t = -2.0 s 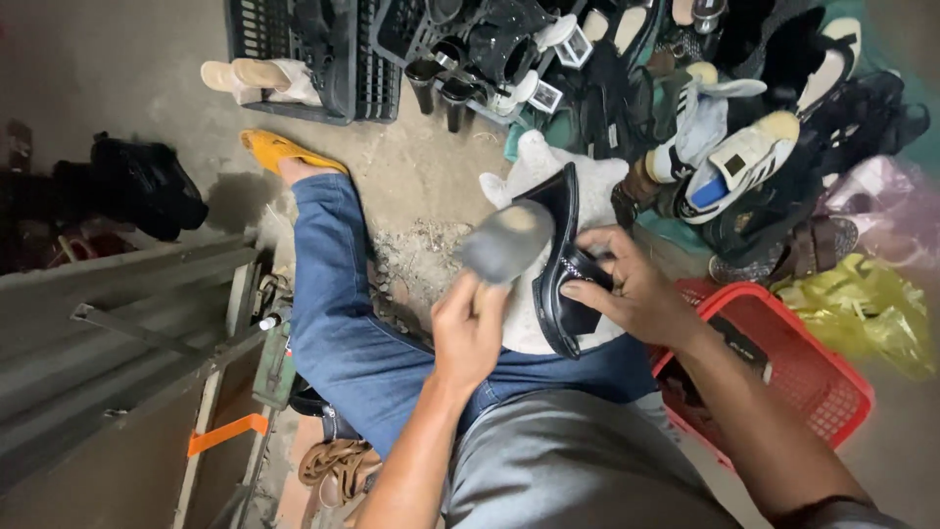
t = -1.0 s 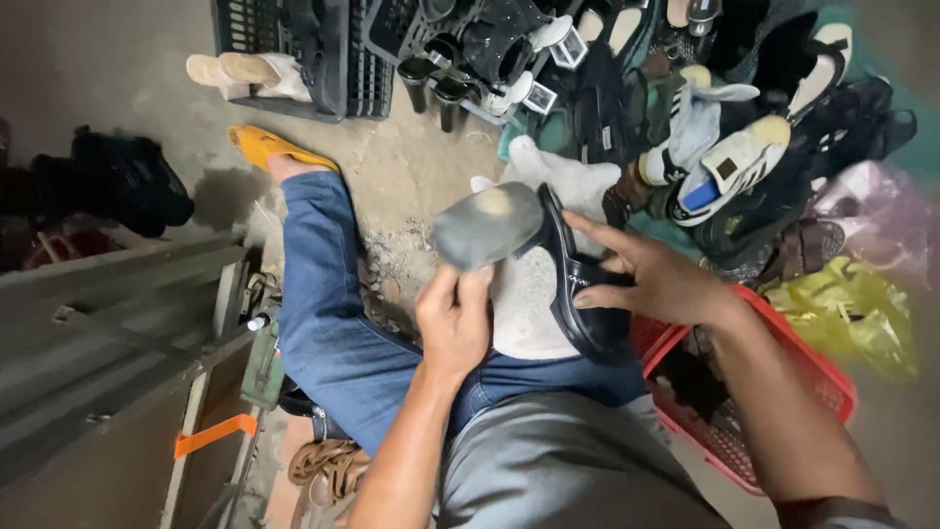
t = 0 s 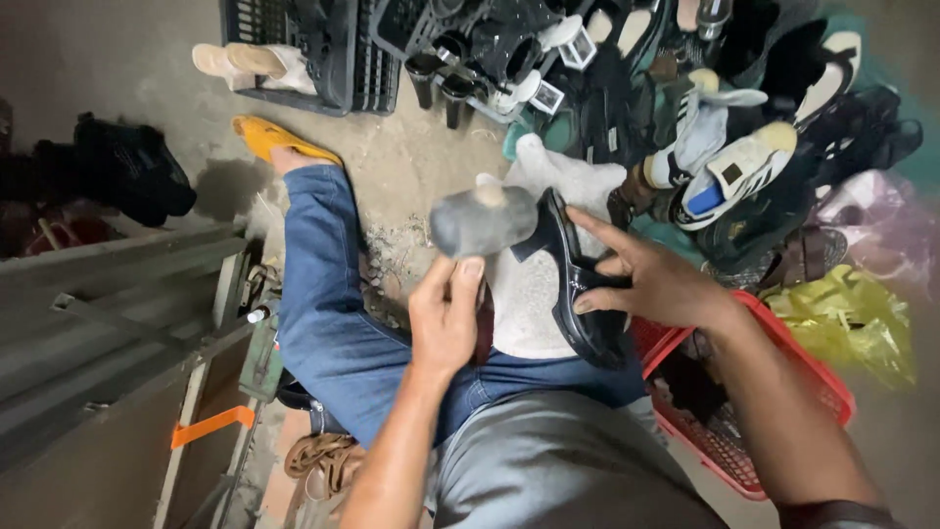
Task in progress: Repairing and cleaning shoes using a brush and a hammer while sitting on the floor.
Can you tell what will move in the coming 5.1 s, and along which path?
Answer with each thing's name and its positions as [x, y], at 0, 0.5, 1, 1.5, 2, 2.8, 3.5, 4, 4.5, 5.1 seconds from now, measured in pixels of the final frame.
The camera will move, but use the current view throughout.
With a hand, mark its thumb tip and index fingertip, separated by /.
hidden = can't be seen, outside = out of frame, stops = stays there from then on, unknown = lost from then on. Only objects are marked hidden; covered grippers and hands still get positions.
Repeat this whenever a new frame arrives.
rubber mallet with wooden handle: [479, 235] [468, 284] [495, 248] [500, 250] [483, 241] [506, 287] [482, 273] [456, 256] [457, 253] [471, 219]
black block-heel sandal: [579, 279] [580, 285] [583, 289] [586, 269] [581, 230] [613, 186] [624, 219] [567, 259] [583, 266] [613, 227]
left hand: [480, 272]/[484, 275] [472, 310]/[476, 323] [491, 275]/[498, 299] [490, 277]/[494, 289] [477, 275]/[491, 284] [495, 319]/[500, 320] [477, 303]/[494, 324] [456, 288]/[468, 307] [459, 280]/[470, 291] [468, 252]/[477, 264]
right hand: [575, 311]/[565, 215] [585, 318]/[572, 224] [577, 339]/[571, 290] [588, 305]/[574, 278] [568, 242]/[575, 238] [604, 194]/[607, 204] [612, 240]/[618, 227] [594, 262]/[593, 260] [609, 322]/[624, 263] [647, 292]/[643, 250]

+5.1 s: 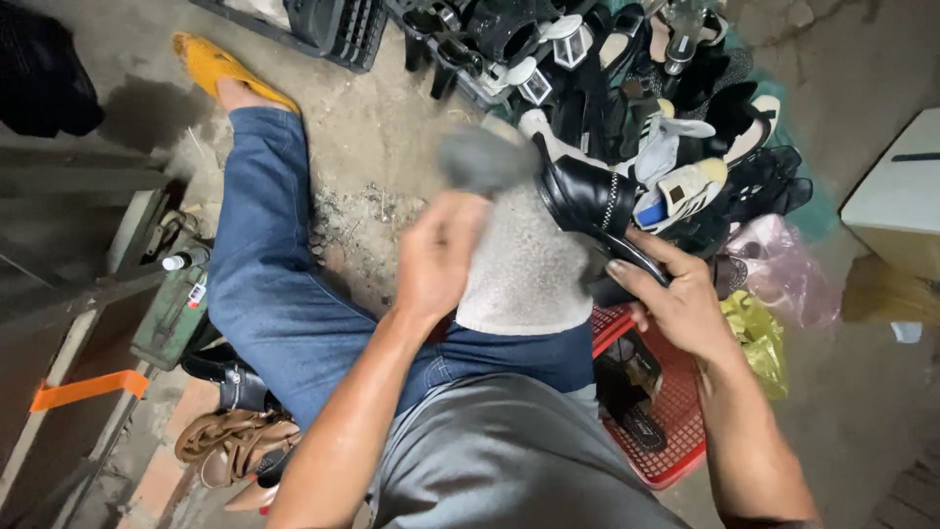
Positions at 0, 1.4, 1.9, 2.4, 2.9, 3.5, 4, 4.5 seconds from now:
rubber mallet with wooden handle: [482, 169] [491, 240] [498, 268] [536, 248] [539, 256] [529, 265] [517, 273] [513, 270]
black block-heel sandal: [599, 210] [548, 175] [550, 171] [559, 168] [565, 170] [595, 144] [602, 153] [604, 157]
left hand: [473, 202]/[479, 217] [476, 256]/[479, 262] [485, 290]/[480, 309] [519, 279]/[524, 260] [521, 284]/[528, 251] [505, 294]/[496, 313] [492, 304]/[496, 309] [495, 297]/[498, 294]
right hand: [623, 274]/[623, 235] [585, 210]/[565, 192] [607, 200]/[569, 192] [609, 217]/[584, 197] [570, 181]/[565, 196] [585, 172]/[582, 203] [609, 170]/[594, 190] [580, 197]/[588, 218]

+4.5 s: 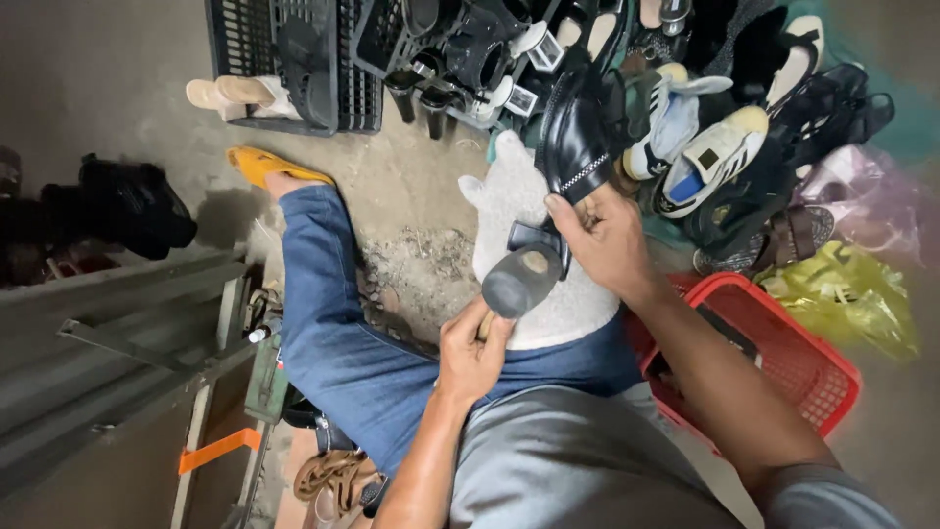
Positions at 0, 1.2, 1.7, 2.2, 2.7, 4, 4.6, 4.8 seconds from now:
rubber mallet with wooden handle: [515, 287] [481, 247] [486, 237] [493, 234] [452, 250] [450, 238] [515, 244] [524, 257]
black block-heel sandal: [570, 159] [568, 252] [573, 254] [569, 242] [547, 228] [528, 235] [479, 224] [479, 220]
left hand: [503, 316]/[506, 312] [470, 284]/[468, 263] [474, 271]/[472, 271] [484, 271]/[472, 236] [457, 284]/[462, 271] [458, 273]/[473, 294] [488, 287]/[498, 261] [507, 294]/[511, 274]
right hand: [556, 203]/[572, 220] [630, 299]/[591, 267] [629, 301]/[591, 263] [609, 288]/[585, 248] [604, 270]/[565, 241] [548, 257]/[551, 218] [542, 251]/[537, 208] [538, 248]/[531, 213]

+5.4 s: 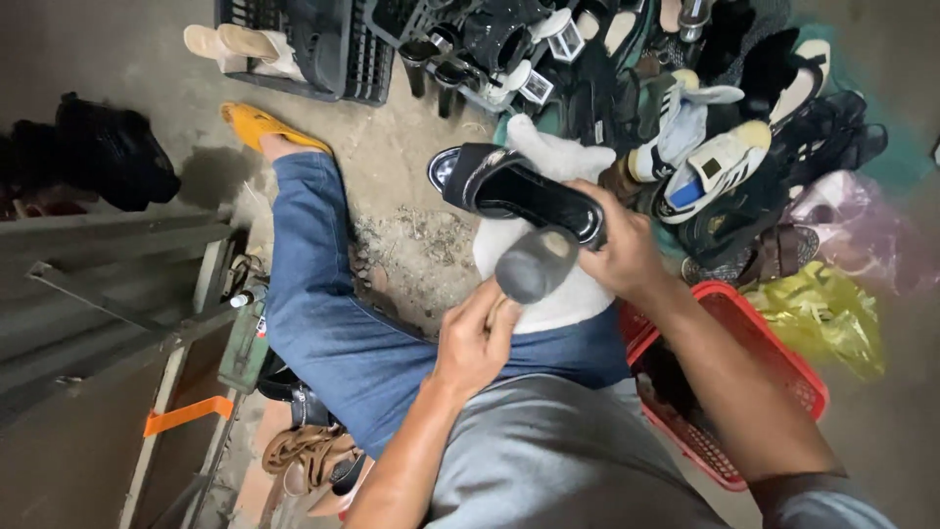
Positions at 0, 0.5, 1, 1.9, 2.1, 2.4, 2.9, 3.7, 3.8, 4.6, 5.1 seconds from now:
rubber mallet with wooden handle: [530, 272] [498, 230] [439, 232] [455, 223] [379, 225] [372, 225] [363, 217] [374, 225] stops
black block-heel sandal: [517, 191] [517, 185] [520, 186] [527, 192] [523, 191] [531, 193] [504, 177] [550, 161] [556, 157] [501, 187] [536, 196]
yellow shoe brush: hidden hidden hidden hidden hidden hidden hidden [338, 375] [343, 375] [319, 392] [438, 278]
left hand: [507, 306]/[510, 278] [484, 268]/[493, 289] [455, 258]/[468, 293] [439, 258]/[453, 242] [372, 237]/[395, 271] [383, 241]/[377, 224] [392, 253]/[390, 240] [360, 397]/[359, 390] [364, 390]/[366, 391] [334, 419]/[306, 409] [443, 341]/[413, 292]
right hand: [566, 234]/[571, 183] [553, 229]/[575, 180] [555, 233]/[572, 182] [558, 232]/[574, 190] [554, 228]/[574, 185] [563, 231]/[579, 184] [521, 208]/[547, 183] [590, 196]/[607, 186] [592, 193]/[622, 176] [524, 235]/[537, 189] [551, 247]/[573, 193]

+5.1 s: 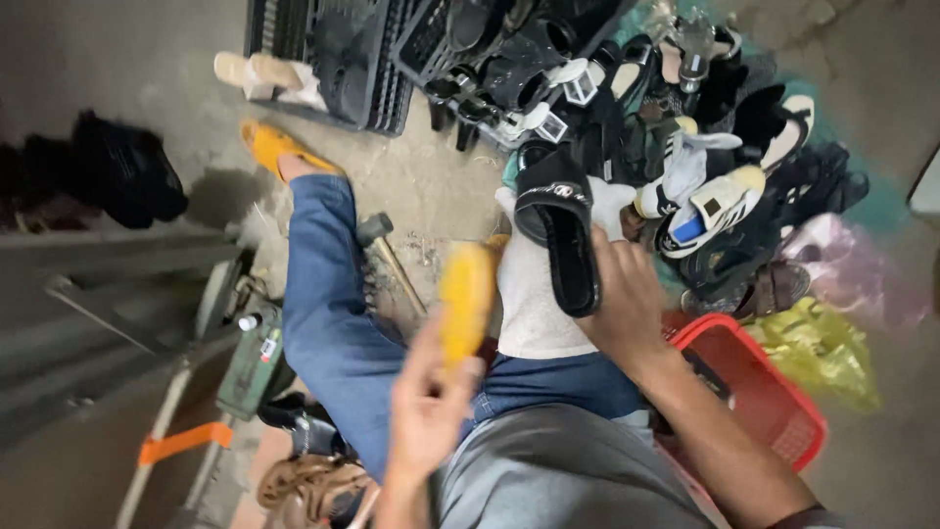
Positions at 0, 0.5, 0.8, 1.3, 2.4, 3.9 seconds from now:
black block-heel sandal: [560, 228] [557, 230] [550, 231] [543, 233] [596, 207] [606, 257]
yellow shoe brush: [464, 304] [536, 225] [549, 293] [526, 255] [589, 335] [481, 221]
left hand: [470, 367]/[440, 317] [544, 258]/[533, 220] [550, 340]/[533, 289] [534, 289]/[518, 248] [551, 395]/[565, 344] [486, 283]/[494, 275]
right hand: [573, 277]/[596, 227] [588, 271]/[590, 226] [589, 276]/[586, 228] [572, 276]/[577, 231] [589, 263]/[605, 236] [639, 310]/[635, 231]

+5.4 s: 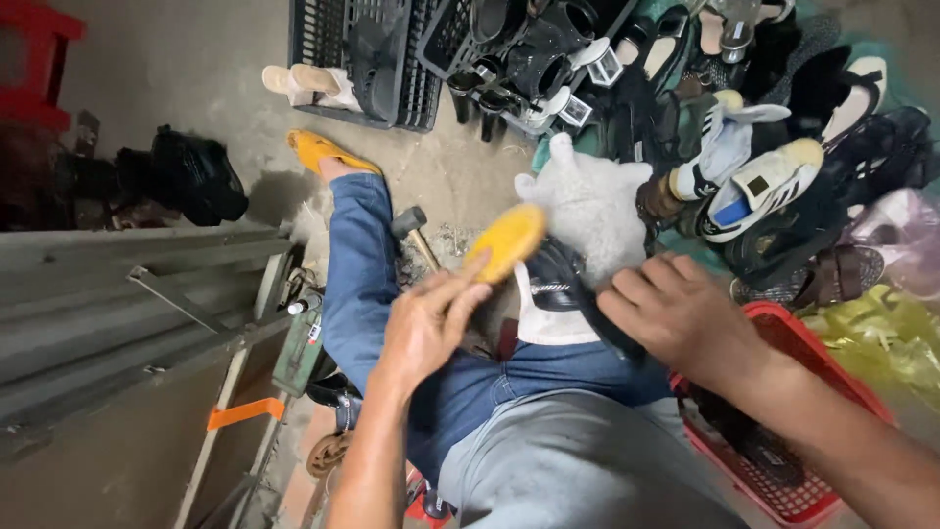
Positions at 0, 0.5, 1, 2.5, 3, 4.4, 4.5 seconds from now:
black block-heel sandal: [576, 297] [578, 295] [582, 301] [606, 238] [589, 243] [595, 188] [574, 192]
yellow shoe brush: [504, 245] [502, 240] [523, 262] [534, 241] [502, 220] [562, 240] [548, 229]
left hand: [491, 307]/[502, 285] [499, 305]/[504, 291] [509, 314]/[516, 296] [534, 296]/[527, 266] [503, 270]/[492, 235] [545, 286]/[548, 253] [544, 275]/[546, 242]
right hand: [631, 294]/[617, 297] [624, 300]/[625, 306] [626, 301]/[628, 307] [598, 298]/[602, 275] [586, 281]/[597, 274] [623, 256]/[621, 222] [613, 258]/[610, 231]

